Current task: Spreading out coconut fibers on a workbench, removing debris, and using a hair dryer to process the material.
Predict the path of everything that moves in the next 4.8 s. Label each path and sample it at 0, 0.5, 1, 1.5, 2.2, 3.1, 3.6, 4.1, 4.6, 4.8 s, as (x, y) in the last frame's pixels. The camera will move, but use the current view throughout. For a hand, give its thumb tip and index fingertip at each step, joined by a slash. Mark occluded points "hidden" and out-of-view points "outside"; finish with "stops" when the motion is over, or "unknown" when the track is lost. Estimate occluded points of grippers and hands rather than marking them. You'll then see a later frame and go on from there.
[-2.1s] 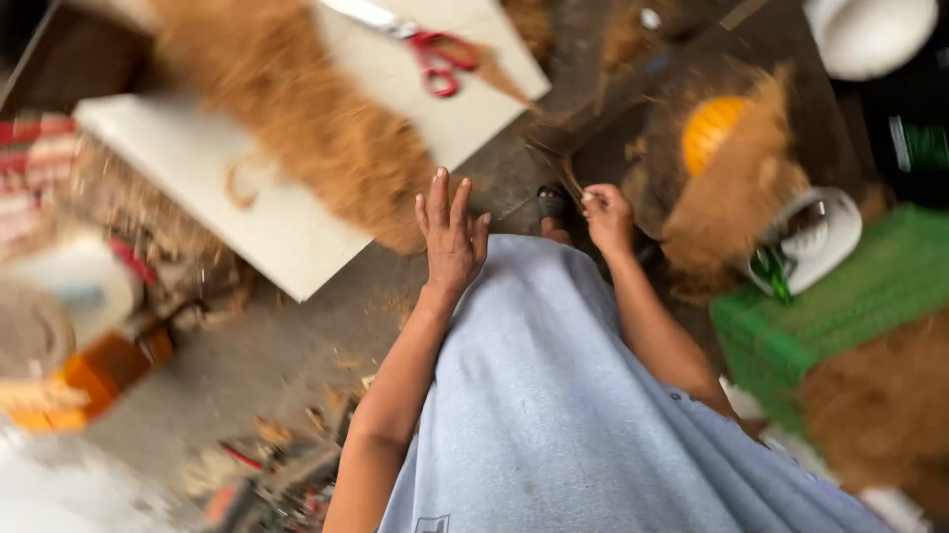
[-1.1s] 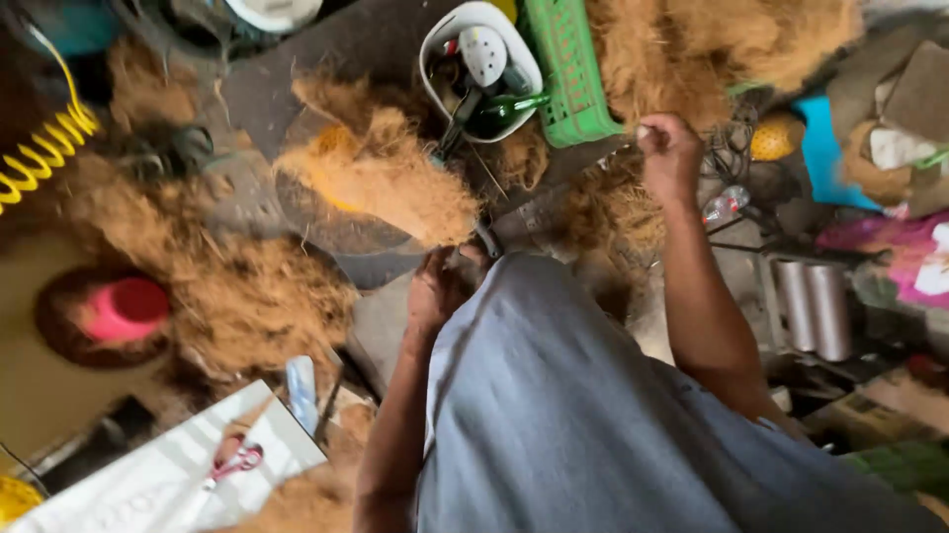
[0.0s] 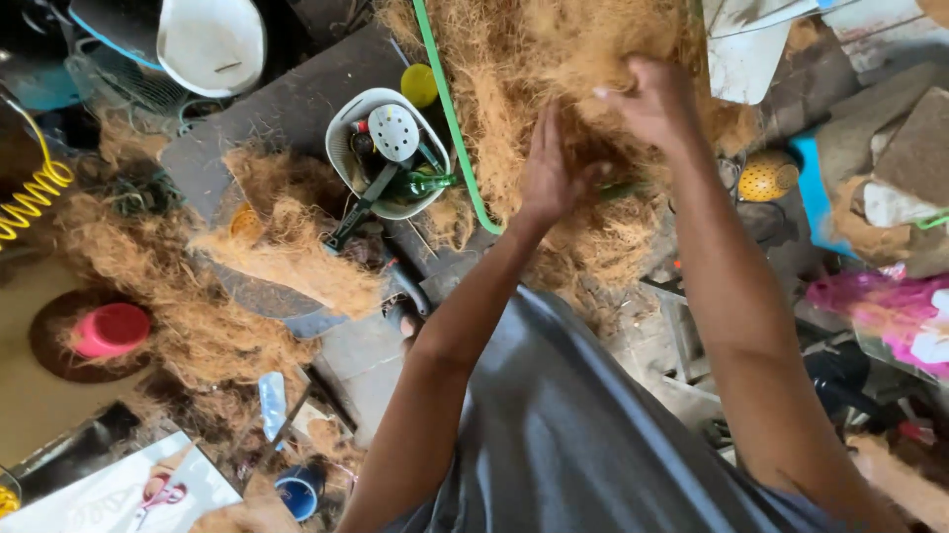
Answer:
handful of loose coconut fibers: (615, 52) (688, 42) (532, 7) (174, 456) outside outside outside outside outside outside
left hand: (608, 164)/(552, 98) (622, 88)/(623, 85) (446, 174)/(386, 123) (217, 474)/(208, 469) outside outside outside outside outside outside
right hand: (599, 95)/(619, 98) (747, 9)/outside outside (177, 449)/(187, 422) (223, 530)/(229, 523) outside outside outside outside outside

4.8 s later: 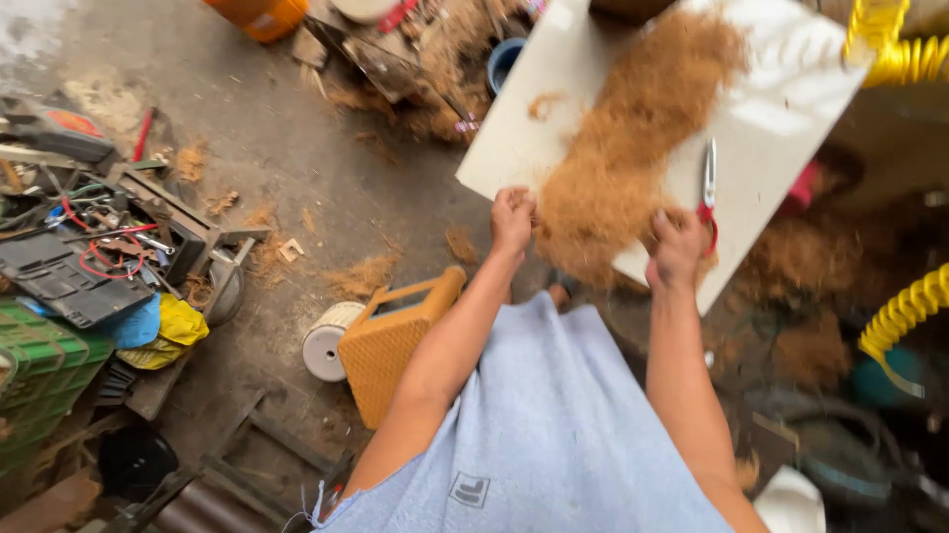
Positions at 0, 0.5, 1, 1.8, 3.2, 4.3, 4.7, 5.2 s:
handful of loose coconut fibers: (596, 215) (599, 215) (591, 217) (590, 226) (575, 224) (589, 214) hidden hidden
long coconut fiber mat: (641, 130) (641, 130) (641, 130) (641, 130) (641, 130) (633, 149) (630, 148) (606, 157)
left hand: (531, 194)/(526, 190) (539, 196)/(535, 191) (592, 230)/(587, 215) (565, 227)/(568, 219) (537, 200)/(532, 203) (564, 236)/(571, 238) (559, 255)/(557, 243) (548, 254)/(542, 253)
right hand: (656, 212)/(667, 209) (684, 215)/(697, 216) (598, 219)/(605, 211) (626, 226)/(633, 219) (618, 219)/(626, 229) (656, 222)/(665, 218) (576, 237)/(575, 201) (575, 242)/(581, 200)

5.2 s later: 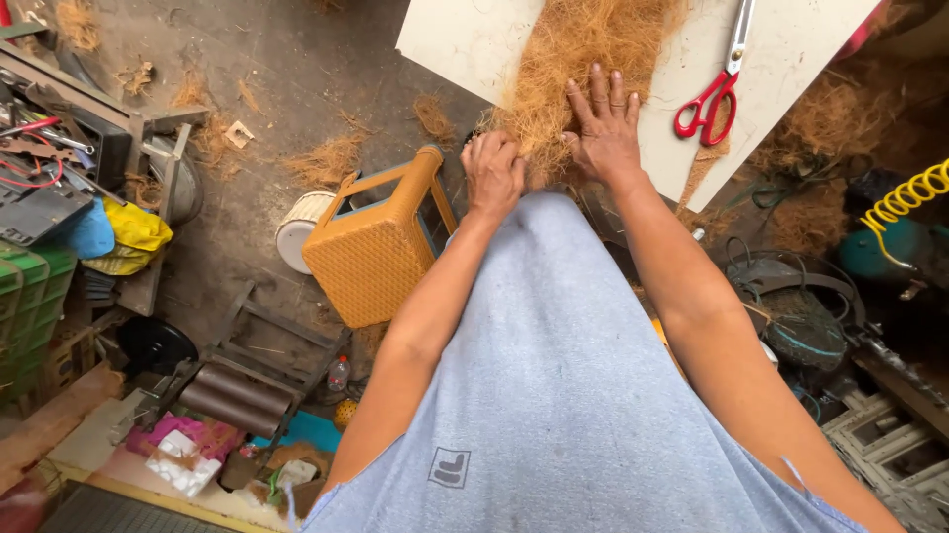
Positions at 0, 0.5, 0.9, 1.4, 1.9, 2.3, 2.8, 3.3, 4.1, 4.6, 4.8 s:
long coconut fiber mat: (586, 67) (590, 60) (594, 64) (597, 70) outside outside outside (619, 4) outside outside outside
left hand: (526, 155)/(520, 153) (437, 181)/(430, 207) (529, 108)/(526, 104) (533, 101)/(527, 97) (566, 84)/(557, 80) (576, 86)/(562, 72) (568, 89)/(556, 51) (492, 108)/(501, 54) (533, 139)/(521, 134) (539, 125)/(518, 114) (520, 131)/(508, 112)
right hand: (561, 134)/(571, 77) (568, 137)/(570, 74) (606, 105)/(603, 92) (649, 81)/(645, 88) (589, 82)/(594, 80) (612, 57)/(614, 66) (669, 29)/(670, 39) (622, 102)/(631, 94) (646, 122)/(654, 119) (602, 131)/(609, 120) (640, 129)/(648, 117)

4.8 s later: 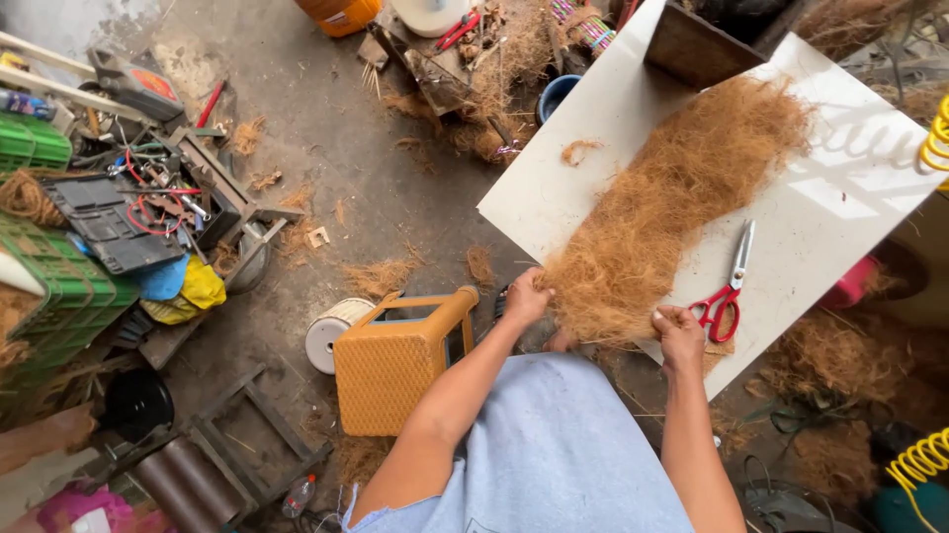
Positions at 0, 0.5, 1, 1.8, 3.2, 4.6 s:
long coconut fiber mat: (667, 207) (674, 203) (670, 217) (670, 217) (637, 232) (636, 235)
left hand: (554, 290)/(547, 274) (580, 257)/(557, 226) (578, 281)/(565, 240) (587, 279)/(573, 243) (569, 292)/(567, 271) (586, 251)/(583, 250)
right hand: (655, 314)/(663, 306) (675, 336)/(687, 323) (601, 373)/(585, 379) (627, 349)/(616, 357) (586, 302)/(598, 304) (613, 281)/(618, 283)

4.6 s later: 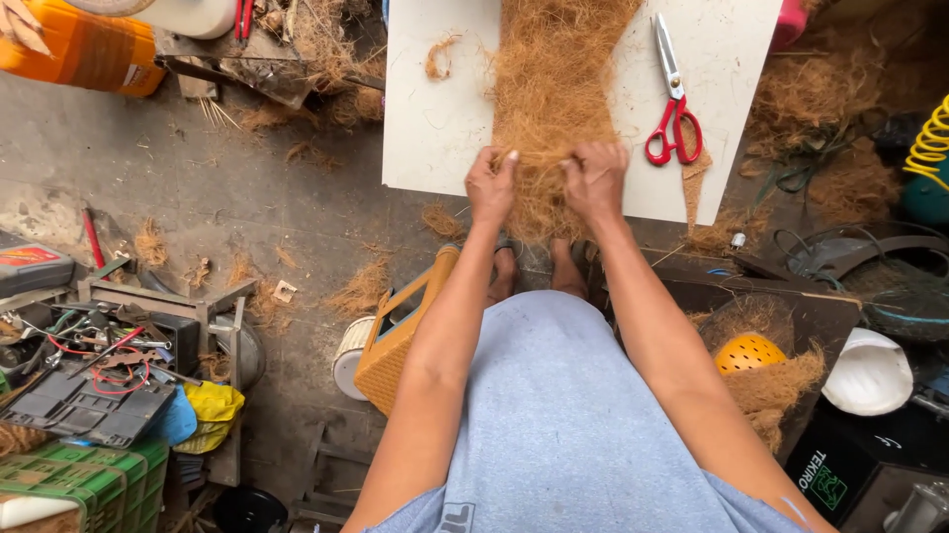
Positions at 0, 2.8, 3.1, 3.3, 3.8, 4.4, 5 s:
long coconut fiber mat: (552, 104) (502, 306) stops
black hair dryer: hidden hidden (563, 55) (526, 227) (538, 257) (527, 260) (528, 265)
left hand: (514, 152)/(511, 153) (479, 227)/(470, 238) (487, 254)/(484, 259) (547, 294)/(548, 291) (604, 366)/(605, 343) (598, 370)/(596, 343) (567, 311)/(558, 295)

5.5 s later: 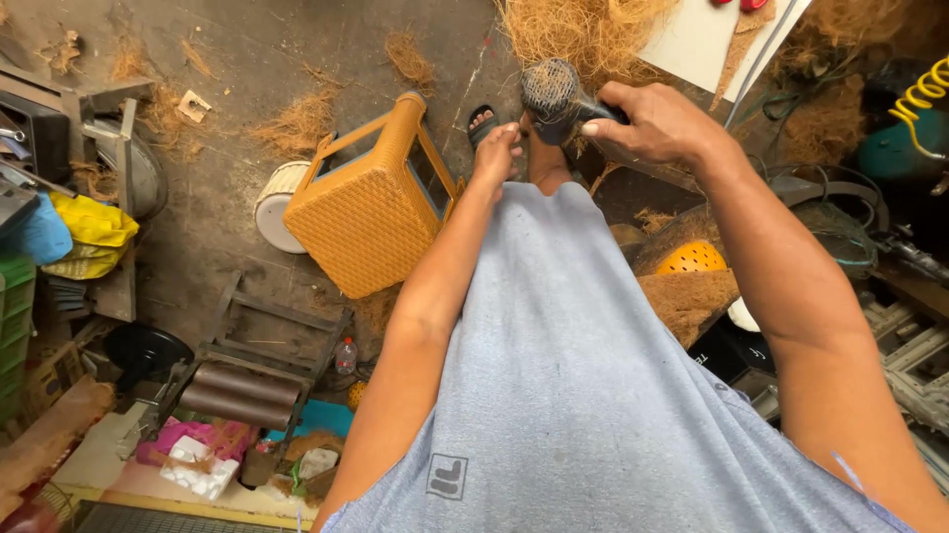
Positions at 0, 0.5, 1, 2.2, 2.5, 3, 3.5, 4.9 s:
long coconut fiber mat: (581, 30) (581, 30) (581, 30) (581, 30) (581, 30) (581, 30) (581, 30) outside
black hair dryer: (556, 98) (537, 90) (561, 96) (589, 94) (568, 96) (547, 103) (659, 61) hidden
left hand: (511, 128)/(519, 124) (513, 131)/(519, 118) (501, 139)/(506, 132) (506, 136)/(511, 131) (493, 137)/(493, 134) (503, 126)/(504, 122) (520, 60)/(510, 60) (559, 13)/(522, 14)
right hand: (586, 127)/(606, 122) (572, 120)/(583, 125) (586, 119)/(605, 123) (606, 116)/(632, 121) (587, 118)/(609, 116) (574, 134)/(593, 124) (687, 101)/(695, 104) outside

